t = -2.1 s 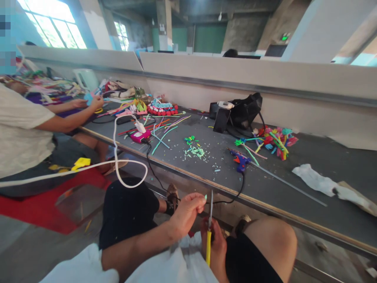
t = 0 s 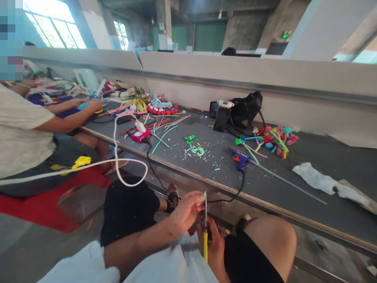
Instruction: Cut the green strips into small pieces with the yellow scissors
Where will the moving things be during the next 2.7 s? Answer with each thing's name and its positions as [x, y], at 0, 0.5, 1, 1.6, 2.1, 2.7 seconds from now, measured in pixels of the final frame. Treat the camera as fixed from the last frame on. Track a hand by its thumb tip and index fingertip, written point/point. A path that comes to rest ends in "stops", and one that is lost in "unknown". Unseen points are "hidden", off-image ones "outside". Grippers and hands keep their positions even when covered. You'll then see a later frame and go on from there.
small light green strip piece: [204, 194] [206, 194] [205, 194] [206, 194] [206, 194] [203, 185]
left hand: [205, 199]/[200, 204] [205, 198]/[200, 204] [206, 199]/[200, 204] [206, 198]/[199, 204] [207, 199]/[200, 204] [202, 186]/[201, 190]

